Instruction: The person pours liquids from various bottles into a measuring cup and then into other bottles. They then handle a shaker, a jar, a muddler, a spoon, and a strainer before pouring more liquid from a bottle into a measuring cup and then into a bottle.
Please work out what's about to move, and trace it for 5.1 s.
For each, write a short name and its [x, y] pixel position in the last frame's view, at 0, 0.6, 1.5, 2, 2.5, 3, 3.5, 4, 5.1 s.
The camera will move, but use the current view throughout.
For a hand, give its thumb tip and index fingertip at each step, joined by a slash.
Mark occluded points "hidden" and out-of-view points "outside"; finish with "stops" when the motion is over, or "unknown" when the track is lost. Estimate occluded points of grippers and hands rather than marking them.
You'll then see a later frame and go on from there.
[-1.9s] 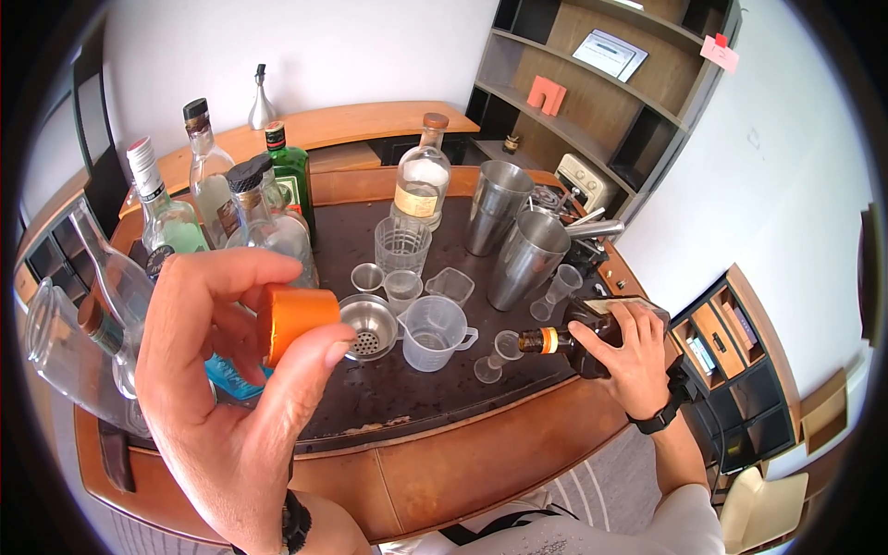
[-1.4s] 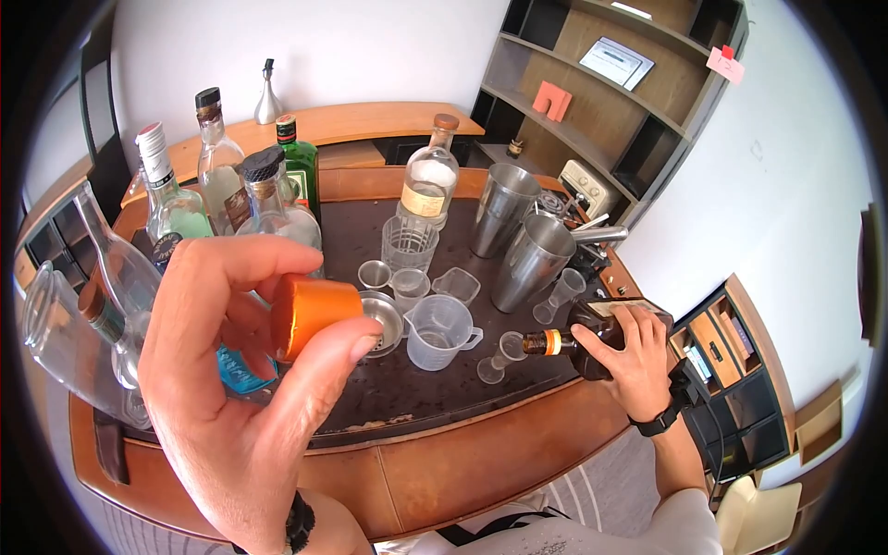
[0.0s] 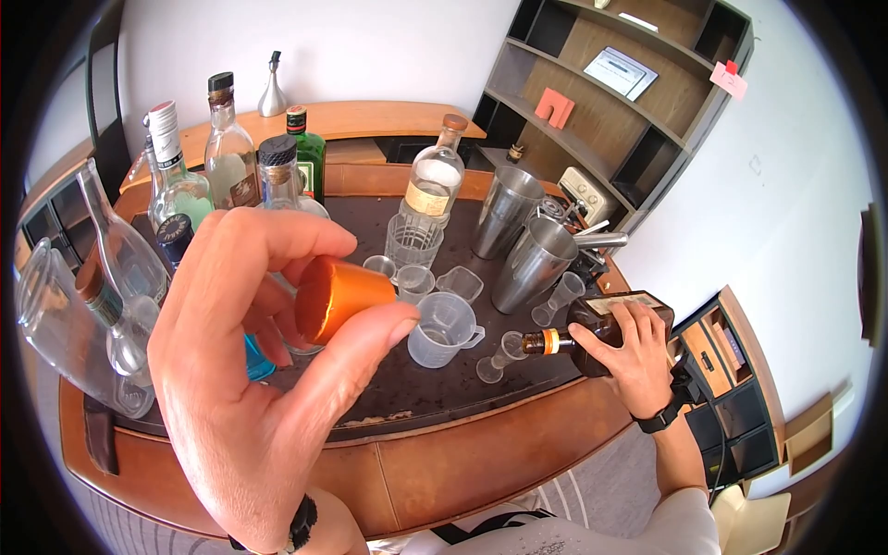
brown square liqueur bottle: [602, 336] [603, 335] [602, 334] [593, 340] [557, 398] [441, 394] [451, 397] [440, 388] [438, 383]
orange bottle cap: [346, 301] [343, 303] [343, 305] [345, 310] [380, 299] [411, 300] [433, 297] [438, 294] [399, 275]
clear plastic jigger: [501, 357] [501, 357] [501, 357] [501, 357] [501, 357] [501, 357] [501, 357] [501, 357] [581, 319]
left hand: [397, 308]/[333, 252] [405, 309]/[336, 249] [411, 313]/[339, 249] [389, 325]/[328, 253] [406, 312]/[362, 254] [437, 316]/[414, 257] [445, 319]/[440, 259] [450, 319]/[447, 261] [422, 295]/[386, 237]
right hand: [609, 352]/[576, 328] [610, 354]/[577, 327] [610, 353]/[576, 326] [603, 370]/[586, 323] [545, 451]/[574, 349] [441, 442]/[453, 339] [451, 444]/[457, 334] [444, 433]/[464, 328] [520, 357]/[518, 336]

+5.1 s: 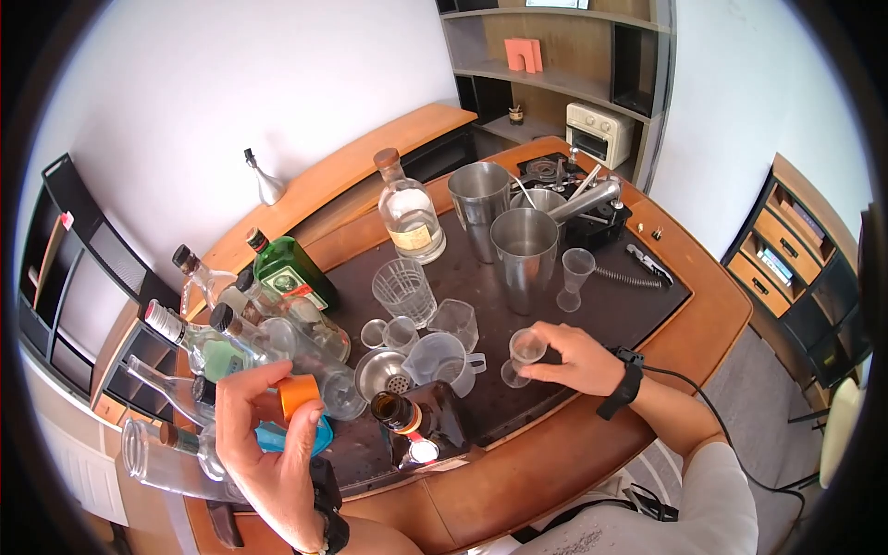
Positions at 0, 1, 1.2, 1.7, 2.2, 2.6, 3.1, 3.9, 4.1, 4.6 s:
clear plastic jigger: [522, 357] [417, 322] [411, 336] [400, 372] [397, 369] [399, 366] [395, 364] [390, 365] stops
right hand: [522, 376]/[520, 351] [413, 355]/[391, 307] [417, 364]/[389, 316] [421, 379]/[369, 347] [423, 377]/[364, 349] [432, 375]/[367, 351] [422, 366]/[361, 348] [418, 355]/[357, 346] stops

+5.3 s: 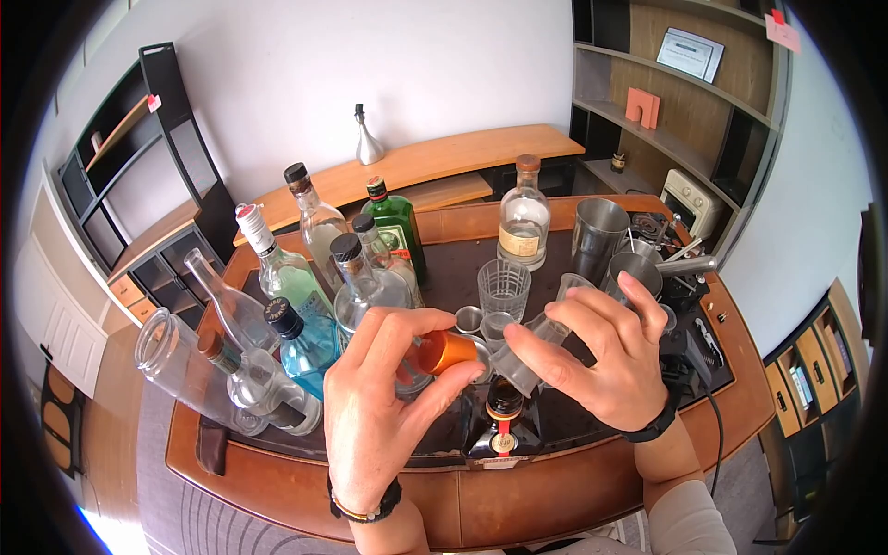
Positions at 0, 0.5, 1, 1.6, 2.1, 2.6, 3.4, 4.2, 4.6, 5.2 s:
orange bottle cap: [448, 352] [481, 370] [511, 384] [513, 391] stops
clear plastic jigger: [538, 340] [554, 340] [586, 333] [595, 368] [596, 377] stops
left hand: [477, 367]/[445, 324] [506, 389]/[478, 340] [527, 409]/[515, 366] [507, 412]/[528, 384] [506, 423]/[528, 383] [505, 423]/[526, 386] [507, 414]/[522, 341] [514, 409]/[543, 339] [507, 423]/[527, 348] [508, 416]/[531, 360]
right hand: [546, 345]/[514, 334] [562, 355]/[557, 302] [597, 350]/[606, 292] [596, 382]/[596, 355] [607, 396]/[616, 340] [524, 465]/[528, 385] unknown

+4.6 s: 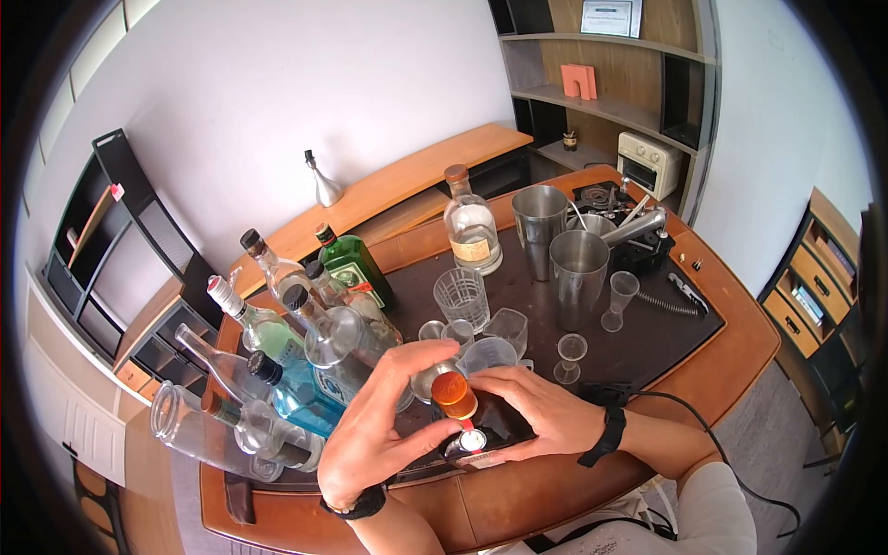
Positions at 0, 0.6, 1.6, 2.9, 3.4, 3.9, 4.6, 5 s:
brown square liqueur bottle: [477, 430] [475, 430] [443, 443] [317, 407] [359, 257] [377, 258] [393, 267] [401, 269]
orange bottle cap: [452, 393] [450, 392] [454, 391] [368, 263] [359, 184] [373, 198] [387, 217] [409, 212]
left hand: [456, 421]/[449, 351] [455, 415]/[457, 361] [400, 426]/[365, 359] [190, 437]/[193, 423] [149, 518]/[141, 490] [149, 535]/[144, 516] [152, 520]/[139, 494] [151, 522]/[144, 498]
right hand: [491, 461]/[476, 381] [492, 461]/[474, 381] [456, 416]/[439, 372] [391, 418]/[361, 306] [379, 253]/[377, 195] [388, 259]/[387, 207] [403, 275]/[404, 222] [414, 268]/[419, 212]

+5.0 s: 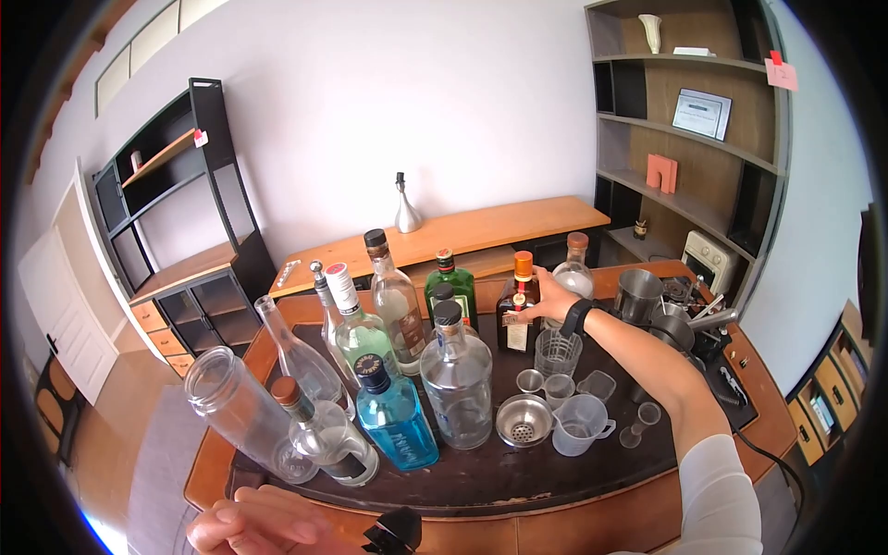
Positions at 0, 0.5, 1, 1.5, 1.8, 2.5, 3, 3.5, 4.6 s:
small clear bottle with black cap: [444, 298] [444, 298] [448, 320] [492, 323] [496, 337] [494, 338] [479, 337] [438, 326] [449, 334]
left hand: [228, 544]/[233, 512] [216, 547]/[221, 516] [221, 540]/[222, 505] [226, 540]/[229, 505] [226, 535]/[234, 505] [223, 523]/[223, 489] [231, 520]/[246, 501] [228, 522]/[237, 494] [204, 549]/[199, 511]
right hand: [516, 317]/[528, 265] [460, 314]/[459, 270] [449, 317]/[439, 304] [478, 289]/[478, 275] [483, 302]/[482, 287] [479, 306]/[479, 291] [457, 306]/[451, 290] [432, 317]/[432, 304] [371, 441]/[376, 344]

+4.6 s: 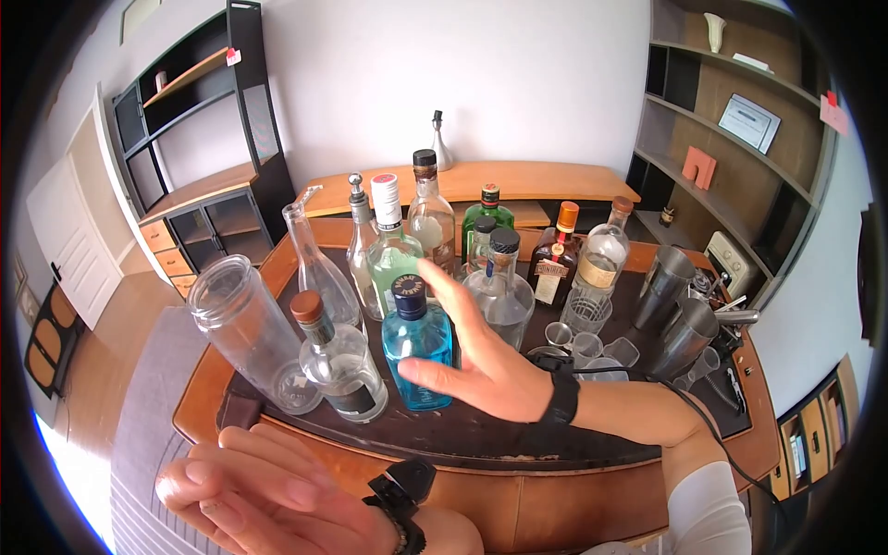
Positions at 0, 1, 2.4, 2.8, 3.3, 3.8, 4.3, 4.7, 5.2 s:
blue gin bottle: [419, 354] [444, 392] [507, 420] [557, 445] [619, 436] [624, 427] [629, 427] [632, 422] [733, 396]
dark blue bottle cap: [409, 296] [447, 340] [530, 378] [602, 425] [666, 415] [657, 407] [665, 412] [661, 399] hidden
left hand: [199, 517]/[197, 465] [466, 396]/[437, 328] [551, 405]/[555, 355] [619, 451]/[631, 396] [694, 422]/[692, 378] [667, 436]/[677, 376] [665, 438]/[699, 392] [690, 417]/[673, 365] [633, 418]/[643, 408]
right hand: [407, 372]/[426, 262] [441, 376]/[437, 317] [512, 473]/[521, 387] [563, 496]/[576, 400] [613, 482]/[642, 398] [623, 471]/[650, 393] [624, 468]/[652, 389] [628, 468]/[656, 385] [712, 443]/[749, 365]

